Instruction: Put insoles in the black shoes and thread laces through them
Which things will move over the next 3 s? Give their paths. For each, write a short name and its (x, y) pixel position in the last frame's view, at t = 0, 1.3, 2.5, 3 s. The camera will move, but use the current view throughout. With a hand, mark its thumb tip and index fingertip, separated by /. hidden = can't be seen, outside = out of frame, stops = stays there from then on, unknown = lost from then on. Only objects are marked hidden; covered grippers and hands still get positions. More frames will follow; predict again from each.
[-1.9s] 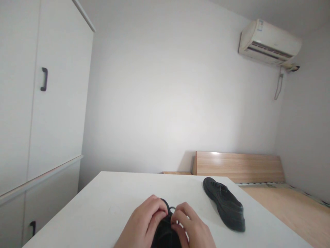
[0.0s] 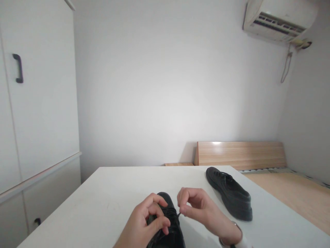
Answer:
left hand: (169, 215)/(166, 211) (165, 228)/(163, 225) (165, 225)/(172, 232) (161, 221)/(167, 219)
right hand: (178, 210)/(183, 213) (175, 212)/(173, 221) (169, 219)/(168, 221) (177, 219)/(173, 217)

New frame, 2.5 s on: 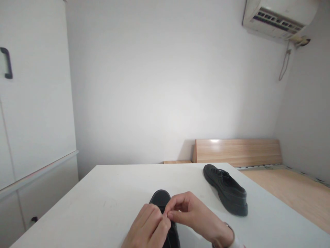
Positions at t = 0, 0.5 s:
left hand: (161, 222)/(168, 229) (157, 218)/(163, 216)
right hand: (165, 216)/(164, 219) (174, 216)/(169, 214)

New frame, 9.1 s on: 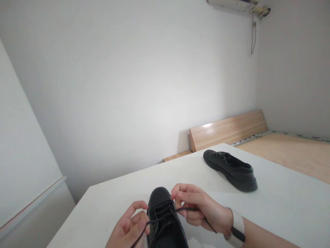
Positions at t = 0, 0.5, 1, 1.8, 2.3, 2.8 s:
right hand: (176, 194)/(174, 199) (168, 208)/(174, 208) (171, 204)/(173, 201) (178, 187)/(179, 191) (169, 206)/(173, 206) (172, 202)/(175, 199)

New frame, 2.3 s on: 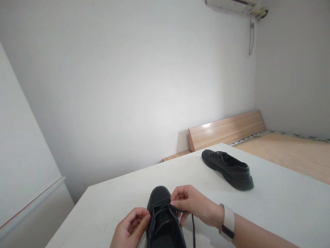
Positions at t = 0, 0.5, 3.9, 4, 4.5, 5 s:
black shoelace: (163, 209) (161, 208) (169, 206) (169, 206) (166, 209) (163, 207)
right hand: (168, 204)/(172, 205) (171, 200)/(174, 198) (179, 187)/(174, 189) (185, 191)/(175, 192) (173, 201)/(172, 186) (170, 204)/(175, 206)

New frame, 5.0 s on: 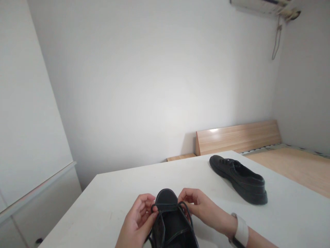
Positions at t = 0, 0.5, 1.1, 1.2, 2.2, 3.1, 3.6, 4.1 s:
black leather shoe: (171, 222) (171, 222) (171, 222) (171, 222) (171, 222) hidden hidden (162, 236)
black shoelace: (168, 205) (168, 207) (165, 196) (168, 206) (169, 207) outside stops
right hand: (175, 204)/(180, 207) (177, 202)/(177, 206) (186, 195)/(187, 191) (186, 208)/(187, 203) (193, 174)/(188, 182) unknown

